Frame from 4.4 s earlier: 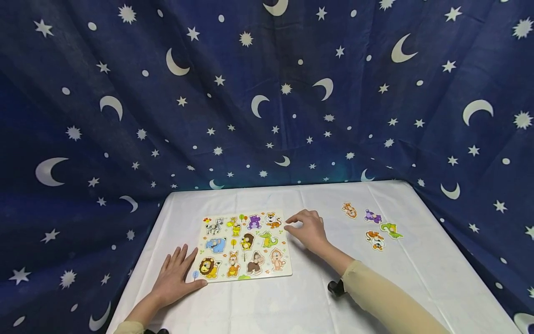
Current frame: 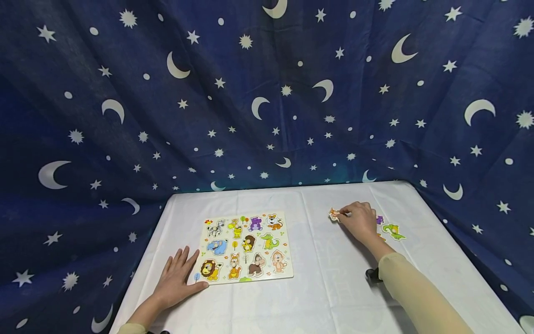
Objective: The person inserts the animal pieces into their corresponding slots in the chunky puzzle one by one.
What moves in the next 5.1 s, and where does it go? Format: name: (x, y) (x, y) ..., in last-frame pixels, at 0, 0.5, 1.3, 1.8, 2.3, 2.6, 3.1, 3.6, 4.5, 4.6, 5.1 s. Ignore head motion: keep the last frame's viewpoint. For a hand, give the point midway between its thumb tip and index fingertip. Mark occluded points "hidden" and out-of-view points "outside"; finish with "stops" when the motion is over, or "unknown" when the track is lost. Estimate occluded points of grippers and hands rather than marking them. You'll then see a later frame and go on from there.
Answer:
peach monkey puzzle piece: (335, 214) (324, 228) (325, 236) (325, 234) (325, 234) (324, 234) (323, 234) (324, 233) (294, 247) (291, 249) (283, 256)
right hand: (342, 215) (330, 227) (329, 234) (333, 234) (330, 236) (330, 236) (330, 236) (327, 234) (296, 250) (293, 252) (284, 259)

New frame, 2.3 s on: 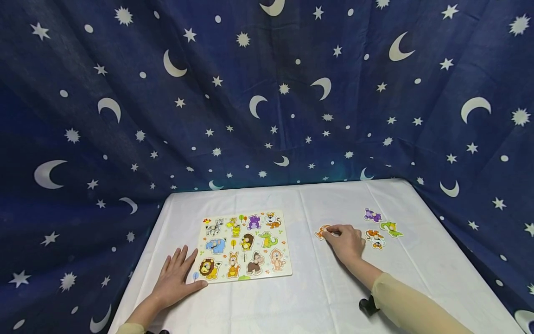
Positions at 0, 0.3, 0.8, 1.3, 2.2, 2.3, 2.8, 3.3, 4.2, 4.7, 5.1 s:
peach monkey puzzle piece: (323, 232) (322, 232) (321, 232) (322, 231) (292, 245) (290, 247) (282, 255) (277, 257) stops
right hand: (328, 234) (328, 234) (328, 234) (326, 232) (294, 248) (291, 250) (282, 257) (279, 260) stops

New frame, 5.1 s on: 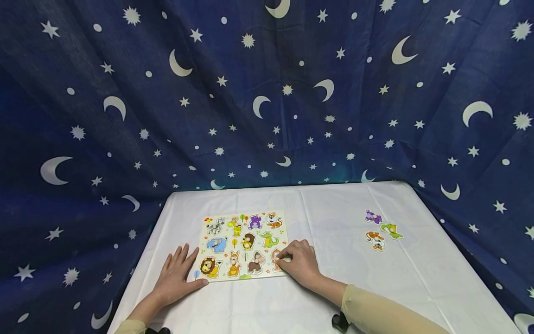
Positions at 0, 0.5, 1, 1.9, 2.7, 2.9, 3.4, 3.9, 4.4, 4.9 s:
purple hippo puzzle piece: (374, 217) (374, 217) (374, 217) (374, 217) (371, 217) (370, 217) (370, 216) (368, 216) (355, 218) (338, 219)
right hand: (278, 263) (285, 252) (327, 228) (384, 218) (382, 221) (381, 220) (380, 220) (380, 220) (363, 216) (344, 218)

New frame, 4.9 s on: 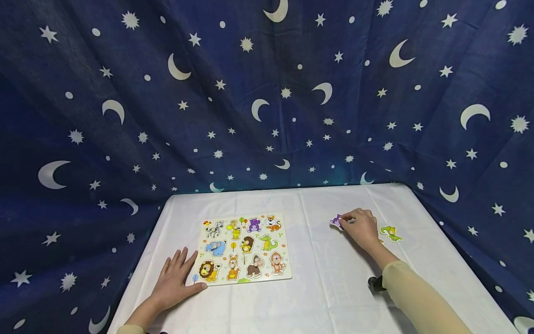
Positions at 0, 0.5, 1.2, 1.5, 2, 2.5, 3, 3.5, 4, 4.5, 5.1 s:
purple hippo puzzle piece: (337, 222) (328, 227) (326, 230) (326, 230) (325, 229) (325, 228) (312, 223) (290, 220) (269, 222) (258, 223) (253, 224)
right hand: (344, 221) (331, 227) (329, 231) (330, 231) (330, 231) (329, 229) (316, 223) (293, 220) (272, 222) (262, 223) (258, 224)

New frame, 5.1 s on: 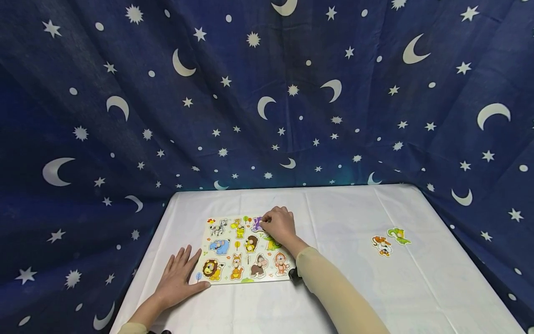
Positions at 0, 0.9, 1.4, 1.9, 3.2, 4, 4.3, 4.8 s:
right hand: (262, 224) (259, 224) (259, 224) (260, 224) (277, 216) (315, 212) (329, 216) (353, 224)

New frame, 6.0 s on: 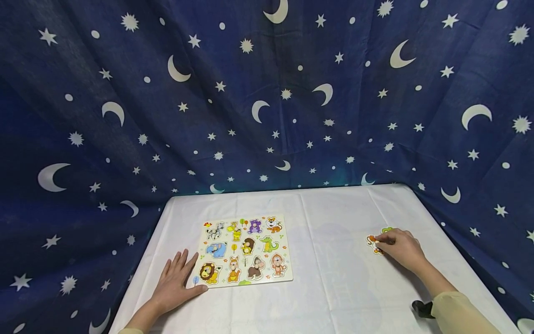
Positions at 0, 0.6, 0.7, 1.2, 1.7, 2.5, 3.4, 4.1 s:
orange tiger puzzle piece: (375, 243) (375, 243) (376, 243) (368, 240) (361, 238) stops
right hand: (379, 244) (380, 245) (380, 244) (375, 241) (369, 239) stops

